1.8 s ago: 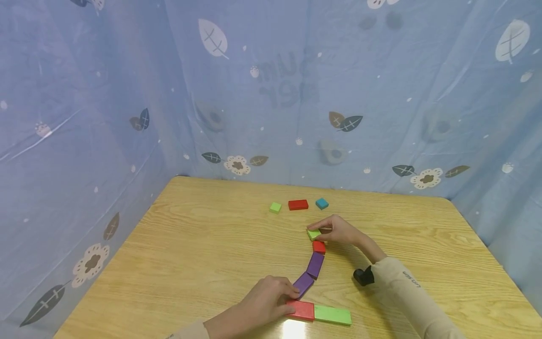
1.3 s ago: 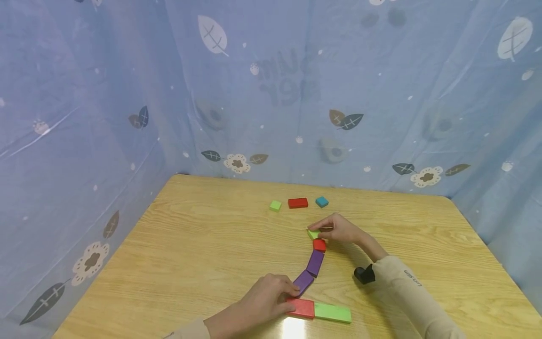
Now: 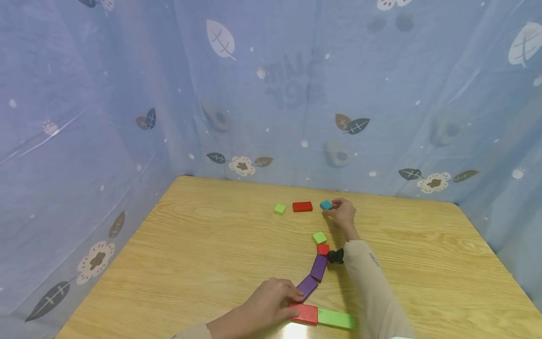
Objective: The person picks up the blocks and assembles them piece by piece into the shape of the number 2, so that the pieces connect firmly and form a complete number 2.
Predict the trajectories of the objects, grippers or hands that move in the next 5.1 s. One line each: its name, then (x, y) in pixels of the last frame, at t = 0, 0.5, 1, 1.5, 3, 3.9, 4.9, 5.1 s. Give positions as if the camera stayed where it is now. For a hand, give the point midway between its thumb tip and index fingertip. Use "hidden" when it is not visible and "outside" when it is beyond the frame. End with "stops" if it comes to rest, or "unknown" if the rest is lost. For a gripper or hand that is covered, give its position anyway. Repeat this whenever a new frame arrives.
small teal square block: (326, 204) (330, 201) (325, 200) (319, 207) (311, 224) (310, 228) stops
right hand: (327, 207) (334, 203) (331, 203) (322, 210) (315, 225) (313, 227) (325, 201) (319, 200)

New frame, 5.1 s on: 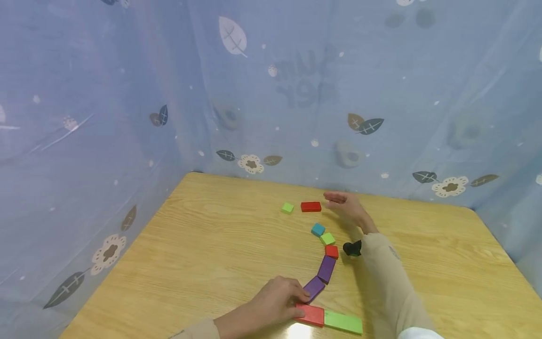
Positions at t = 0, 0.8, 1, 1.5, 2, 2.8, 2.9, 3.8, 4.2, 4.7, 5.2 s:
red rectangular block: (311, 206) (323, 194) (329, 191) (317, 197) (308, 204) (301, 223) (301, 223) (302, 227) stops
right hand: (328, 201) (330, 198) (335, 196) (324, 202) (315, 209) (308, 226) (307, 226) (307, 229) (318, 216) (351, 230) (362, 279)

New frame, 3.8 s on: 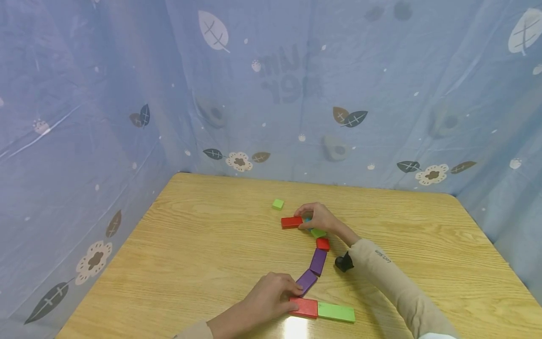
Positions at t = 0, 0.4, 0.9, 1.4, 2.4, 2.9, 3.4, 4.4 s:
left hand: (303, 303) (303, 303) (303, 304) (303, 304) (303, 305) (303, 304) (307, 290) (281, 235)
right hand: (297, 224) (308, 210) (340, 222) (351, 270) (346, 313) (341, 321) (342, 321) unknown

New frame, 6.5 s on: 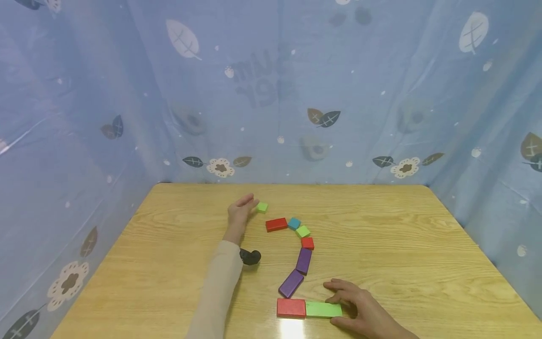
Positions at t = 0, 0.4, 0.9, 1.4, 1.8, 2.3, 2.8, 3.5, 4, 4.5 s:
small green square block: (263, 207) (263, 207) (263, 207) (262, 208) (262, 207) (263, 209) (251, 205) (255, 224) (257, 228) (259, 229)
left hand: (256, 199) (256, 202) (259, 203) (263, 208) (263, 207) (264, 209) (252, 208) (257, 230) (259, 234) (260, 235)

